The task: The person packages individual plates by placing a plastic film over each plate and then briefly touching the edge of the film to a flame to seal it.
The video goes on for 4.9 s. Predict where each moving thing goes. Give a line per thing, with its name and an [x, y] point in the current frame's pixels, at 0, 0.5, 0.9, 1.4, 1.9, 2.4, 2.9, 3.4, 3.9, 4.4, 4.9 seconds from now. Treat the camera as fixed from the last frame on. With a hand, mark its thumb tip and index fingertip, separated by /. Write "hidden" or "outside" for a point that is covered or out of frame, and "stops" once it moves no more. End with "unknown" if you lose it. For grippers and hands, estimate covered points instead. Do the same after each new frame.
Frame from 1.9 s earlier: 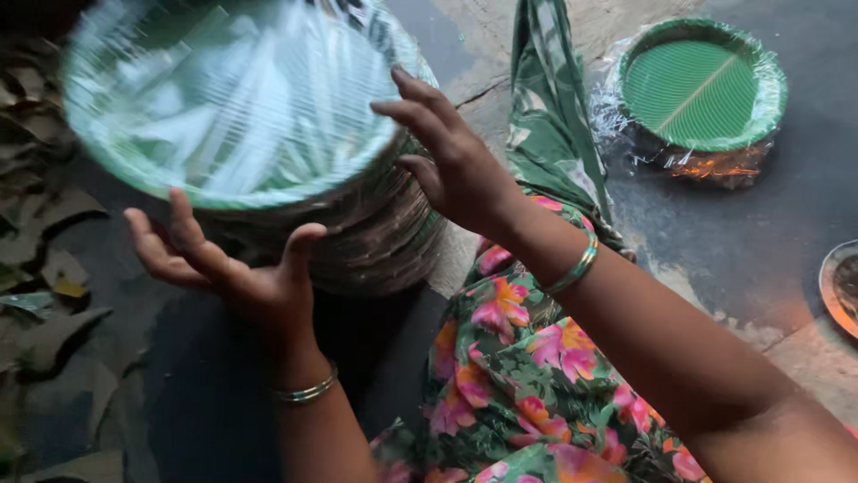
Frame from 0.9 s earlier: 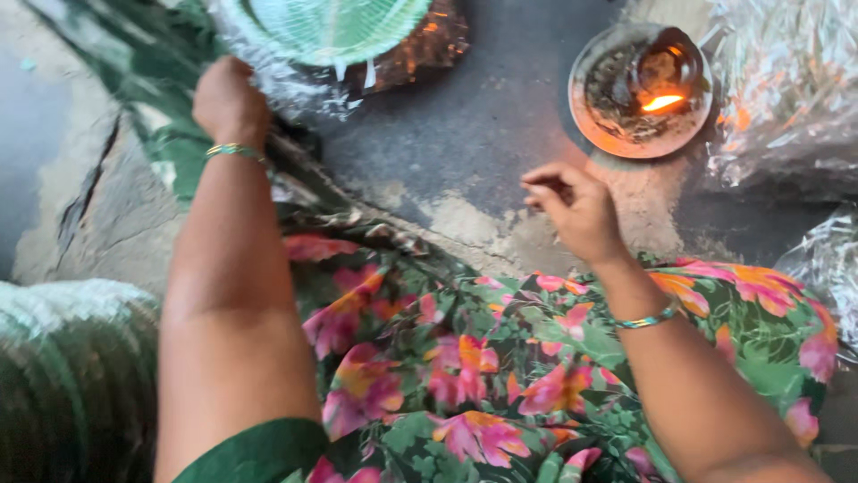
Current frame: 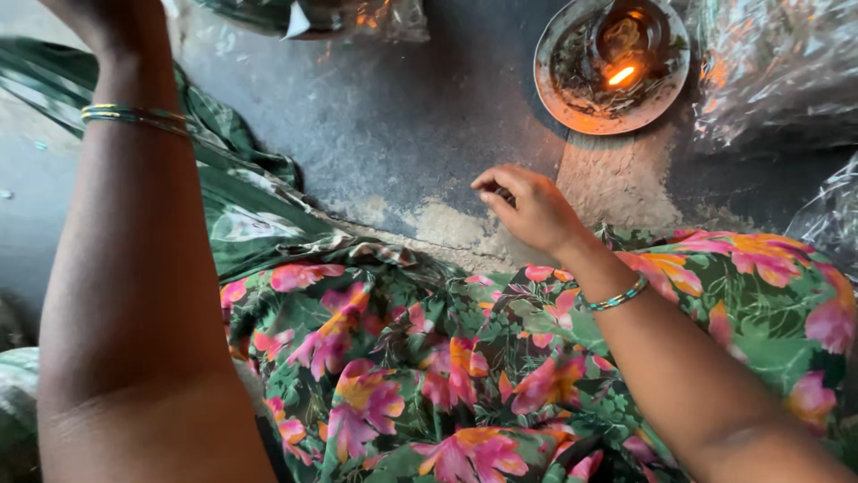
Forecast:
green paper plate in clear plastic film: [317, 111] [364, 195] [417, 289] [473, 179] [457, 177] [487, 211] [430, 68] [511, 207] [525, 185] [517, 223] [564, 267]
right hand: [484, 195]/[479, 184] [486, 199]/[488, 163] [569, 175]/[560, 159] [596, 242]/[597, 237] [515, 234]/[528, 236] [618, 237]/[605, 216] [593, 160]/[585, 150] [594, 145]/[618, 139] [622, 110]/[638, 109] [592, 181]/[586, 160] [502, 210]/[500, 189]

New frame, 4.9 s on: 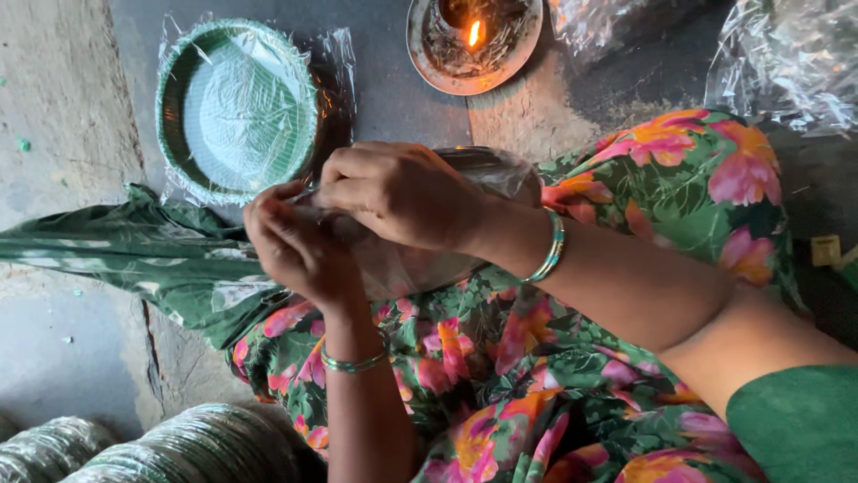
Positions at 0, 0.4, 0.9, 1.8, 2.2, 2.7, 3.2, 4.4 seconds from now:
green paper plate in clear plastic film: [429, 235] [441, 169] [432, 171] [352, 235] [375, 149] [374, 142] [411, 263] [437, 153]
left hand: [264, 203]/[294, 190] [323, 225]/[327, 221] [367, 220]/[344, 216] [332, 282]/[267, 276] [409, 241]/[403, 216] [348, 254]/[339, 253] [195, 338]/[185, 347] [329, 146]/[327, 156]
right hand: [336, 213]/[323, 197] [472, 44]/[471, 46] [490, 57]/[493, 64] [452, 165]/[445, 148] [463, 121]/[463, 123] [490, 158]/[502, 162] [466, 113]/[464, 109] [490, 45]/[502, 34]

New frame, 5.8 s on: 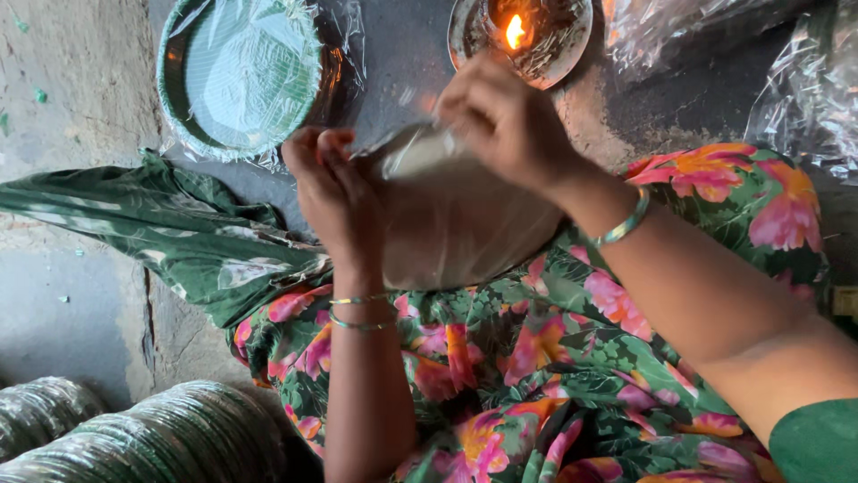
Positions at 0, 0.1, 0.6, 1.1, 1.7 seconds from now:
green paper plate in clear plastic film: [453, 204] [456, 182] [434, 163] [326, 254] outside
left hand: [333, 148]/[345, 152] [330, 171]/[345, 182] [360, 205]/[342, 200] [289, 317]/[185, 315] outside
right hand: [451, 115]/[458, 108] [483, 71]/[487, 70] [519, 72]/[519, 72] [441, 237]/[410, 185] [97, 469]/[54, 466]

